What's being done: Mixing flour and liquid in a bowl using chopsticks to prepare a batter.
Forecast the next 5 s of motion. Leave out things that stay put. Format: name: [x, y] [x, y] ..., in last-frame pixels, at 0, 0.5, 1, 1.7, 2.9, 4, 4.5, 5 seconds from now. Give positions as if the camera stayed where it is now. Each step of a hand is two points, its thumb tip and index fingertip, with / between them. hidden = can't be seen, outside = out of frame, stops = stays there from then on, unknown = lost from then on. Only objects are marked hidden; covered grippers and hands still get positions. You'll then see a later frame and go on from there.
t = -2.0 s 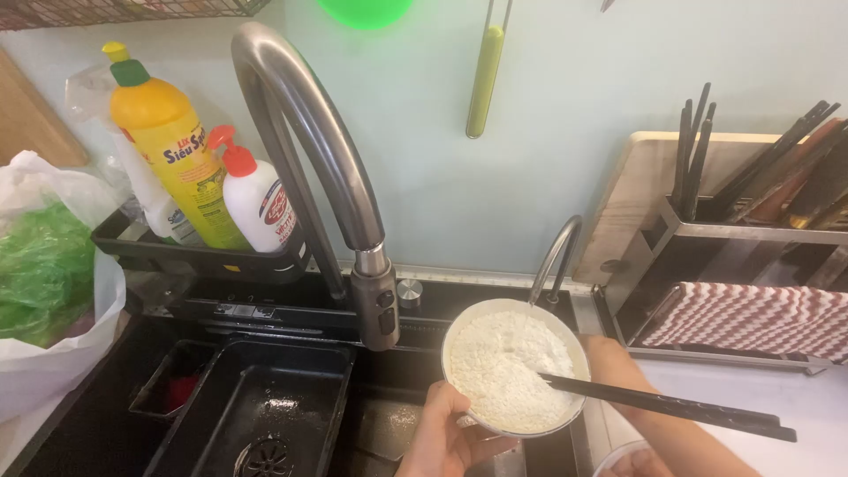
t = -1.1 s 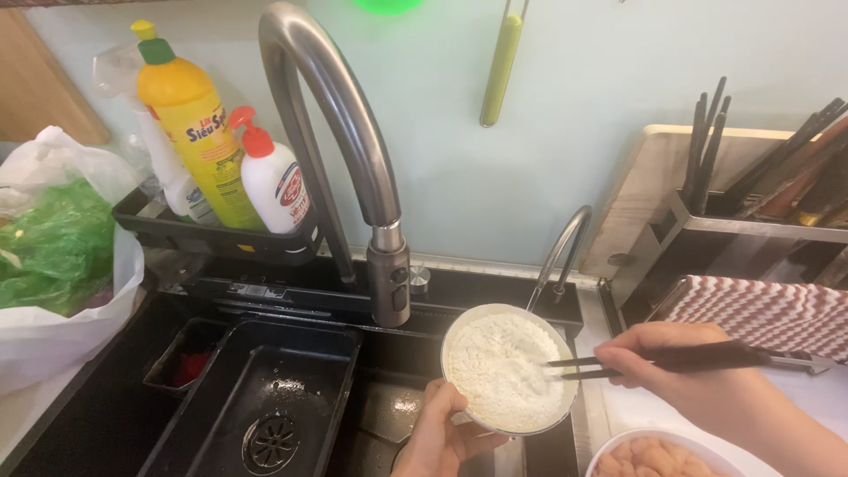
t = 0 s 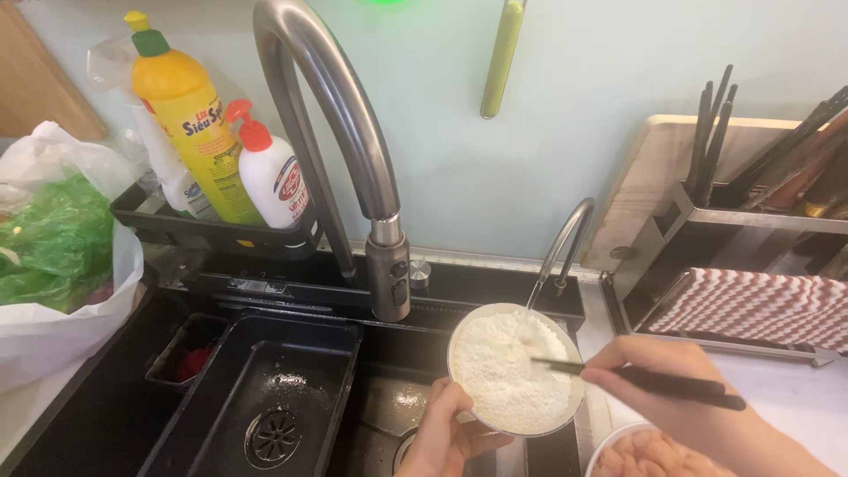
white bowl of flour: [515, 370] [504, 367] [500, 364] [496, 358] [515, 367] [524, 402] [522, 396] [516, 389]
black chopstick: [631, 374] [624, 357] [608, 370] [617, 386] [630, 379] [657, 310] [649, 349] [677, 338]
black chopstick: [643, 384] [641, 371] [624, 386] [630, 399] [631, 397] [675, 324] [659, 364] [694, 365]
left hand: [468, 386]/[475, 375] [457, 389]/[465, 380] [455, 388]/[465, 378] [449, 382]/[459, 372] [469, 390]/[474, 381] [472, 422]/[474, 400] [470, 415]/[477, 394] [466, 409]/[471, 391]
right hand: [592, 379]/[595, 376] [587, 357]/[596, 356] [586, 368]/[588, 373] [582, 363]/[577, 347] [562, 375]/[560, 370] [595, 350]/[598, 340] [583, 369]/[587, 363] [606, 375]/[616, 371]

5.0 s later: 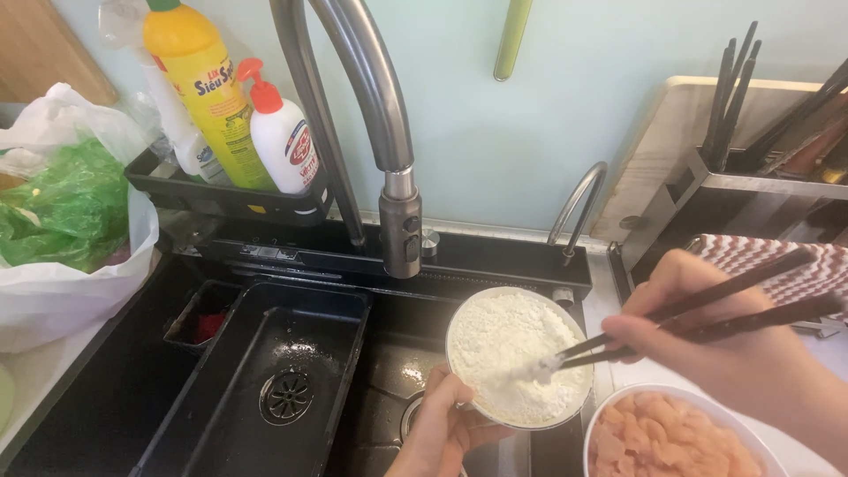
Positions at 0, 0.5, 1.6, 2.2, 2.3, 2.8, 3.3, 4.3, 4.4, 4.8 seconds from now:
white bowl of flour: [519, 358] [529, 364] [522, 356] [607, 340] [627, 339] [742, 365] [721, 364] outside stops
black chopstick: [684, 306] [615, 317] [652, 355] [831, 286] outside outside [823, 356] [779, 334] [786, 333] [768, 338]
black chopstick: [700, 333] [628, 333] [666, 370] [838, 308] outside outside [842, 368] outside outside outside
left hand: [470, 376]/[474, 360] [475, 389]/[485, 362] [472, 375]/[482, 359] [518, 359]/[530, 344] [538, 362]/[545, 343] [652, 388]/[656, 375] [646, 396]/[652, 369] [826, 336]/[781, 388] [837, 332]/[787, 385] [800, 322]/[749, 358]
right hand: [610, 343]/[621, 339] [557, 333]/[584, 329] [596, 368]/[614, 365] [752, 296]/[760, 295] [769, 295]/[777, 292] [793, 357]/[801, 361] [773, 351]/[798, 355] outside outside outside

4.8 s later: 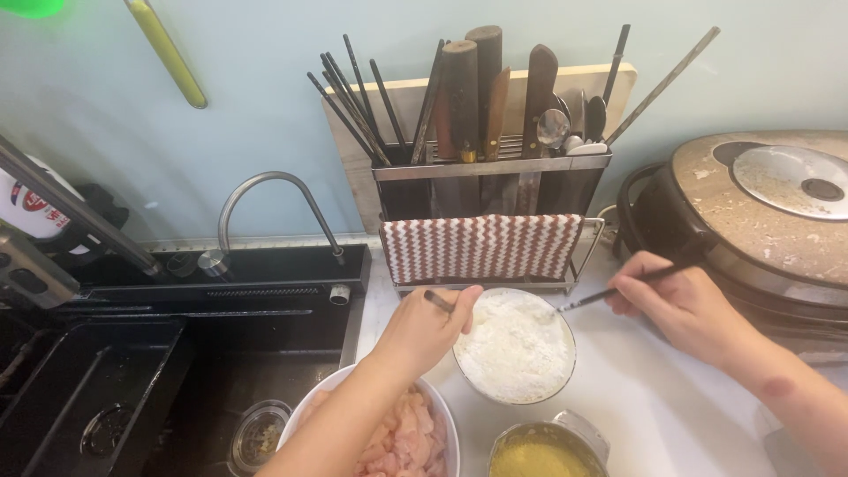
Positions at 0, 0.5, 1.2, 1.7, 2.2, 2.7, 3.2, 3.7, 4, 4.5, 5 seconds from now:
black chopstick: [450, 310] [481, 313] [486, 284] [467, 320] [487, 319] [467, 347] [466, 327] [456, 330] [472, 331] [475, 348] [465, 348]
black chopstick: [628, 285] [603, 334] [592, 266] [615, 316] [571, 341] [603, 311] [592, 326] [623, 338] [588, 340] [640, 331] [629, 336]
left hand: [476, 290]/[459, 328] [511, 299]/[499, 346] [514, 276]/[498, 314] [492, 304]/[477, 345] [515, 299]/[505, 343] [494, 324]/[485, 362] [492, 306]/[483, 347] [477, 310]/[466, 342] [494, 310]/[491, 351] [505, 321]/[498, 368] [494, 325]/[489, 374]
right hand: [619, 282]/[615, 297] [592, 335]/[593, 342] [583, 261]/[584, 274] [604, 314]/[607, 327] [556, 345]/[560, 353] [606, 303]/[604, 316] [582, 327]/[583, 336] [602, 337]/[612, 347] [578, 342]/[580, 352] [641, 327]/[631, 340] [618, 327]/[627, 344]

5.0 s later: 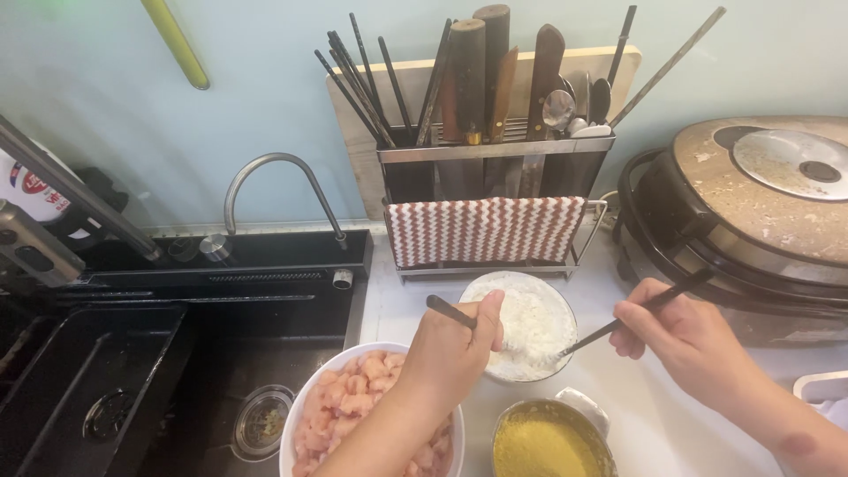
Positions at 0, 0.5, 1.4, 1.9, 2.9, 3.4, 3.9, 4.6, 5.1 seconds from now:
black chopstick: [466, 321] [486, 314] [479, 267] [468, 284] [456, 290] [471, 306] [471, 311] [467, 303] [468, 295]
black chopstick: [631, 315] [591, 289] [615, 264] [621, 275] [619, 300] [639, 297] [656, 365] [601, 290] [583, 318]
left hand: [497, 298]/[489, 347] [514, 299]/[496, 345] [506, 251]/[493, 292] [494, 267]/[472, 294] [481, 277]/[465, 312] [494, 287]/[476, 316] [494, 291]/[475, 320] [490, 288]/[471, 319] [487, 277]/[484, 318]
right hand: [620, 306]/[628, 324] [581, 290]/[582, 303] [608, 258]/[605, 270] [608, 273]/[609, 289] [598, 297]/[605, 313] [634, 296]/[627, 302] [646, 365]/[633, 364] [592, 290]/[595, 295] [566, 319]/[572, 330]

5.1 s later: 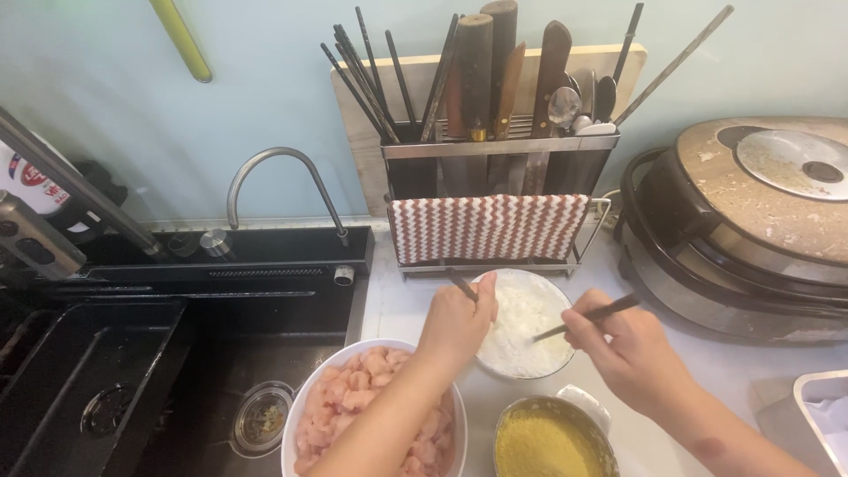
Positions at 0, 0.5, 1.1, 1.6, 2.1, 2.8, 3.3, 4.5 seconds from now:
black chopstick: [470, 294] [461, 279] [458, 299] [468, 319] [470, 325] [478, 298] [482, 295] [481, 258]
black chopstick: [586, 318] [621, 279] [609, 309] [569, 402] [641, 368] [608, 292] [582, 314] [602, 236]
left hand: [490, 276]/[486, 317] [481, 263]/[471, 295] [487, 278]/[479, 323] [496, 297]/[487, 337] [498, 307]/[477, 349] [504, 283]/[488, 312] [508, 279]/[492, 313] [509, 246]/[489, 269]
right hand: [569, 319]/[575, 330] [601, 276]/[609, 293] [585, 310]/[594, 326] [548, 404]/[557, 399] [626, 375]/[620, 371] [594, 294]/[594, 300] [564, 315]/[570, 324] [593, 232]/[594, 241]

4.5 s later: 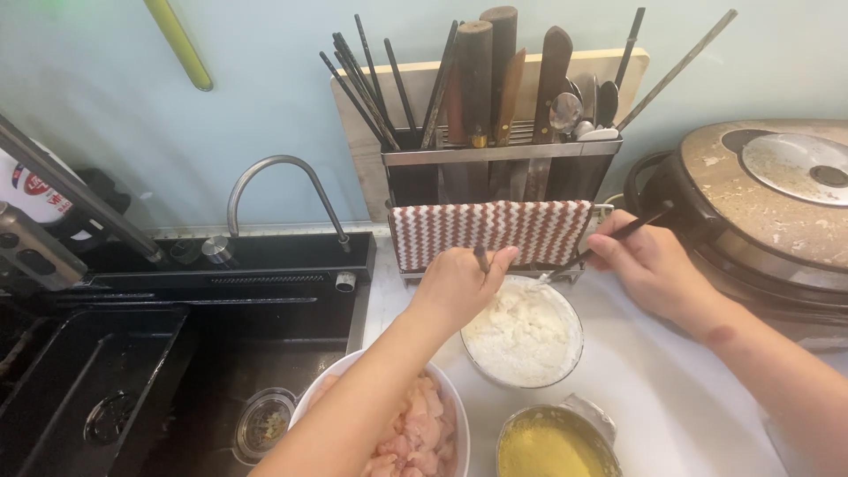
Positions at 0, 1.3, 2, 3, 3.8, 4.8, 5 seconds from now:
black chopstick: [484, 266] [472, 296] [515, 257] [504, 227] [600, 290] [570, 340] [596, 297]
black chopstick: [607, 244] [620, 299] [570, 280] [521, 237] [614, 302] [585, 351] [612, 309]
left hand: [512, 255]/[492, 278] [496, 284]/[477, 316] [482, 294]/[486, 274] [471, 318]/[483, 324] [464, 313]/[481, 315] stops
right hand: [597, 240]/[598, 248] [600, 298]/[610, 309] [533, 277]/[547, 278] [481, 234]/[490, 241] [575, 285]/[589, 299] [551, 341]/[566, 339] [568, 300]/[587, 304]

